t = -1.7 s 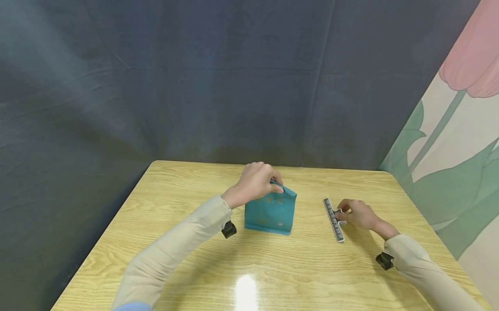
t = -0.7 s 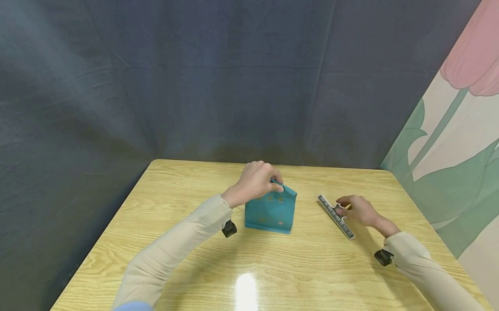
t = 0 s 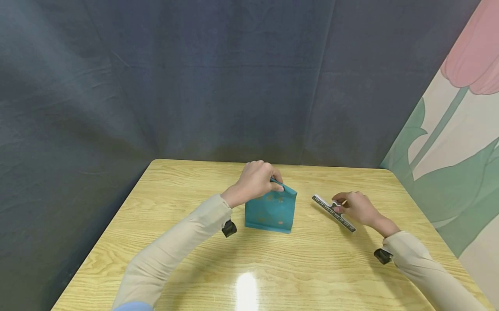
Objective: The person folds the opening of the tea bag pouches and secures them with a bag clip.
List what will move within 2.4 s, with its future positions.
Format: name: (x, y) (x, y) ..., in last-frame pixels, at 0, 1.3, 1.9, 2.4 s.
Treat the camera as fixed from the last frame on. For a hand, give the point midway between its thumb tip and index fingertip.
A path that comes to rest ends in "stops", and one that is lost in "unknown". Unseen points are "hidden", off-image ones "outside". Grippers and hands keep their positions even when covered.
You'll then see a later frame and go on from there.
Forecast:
piano-key patterned bag clip: (334, 213) (327, 203) (321, 201) (316, 202)
right hand: (338, 205) (337, 198) (331, 195) (328, 196)

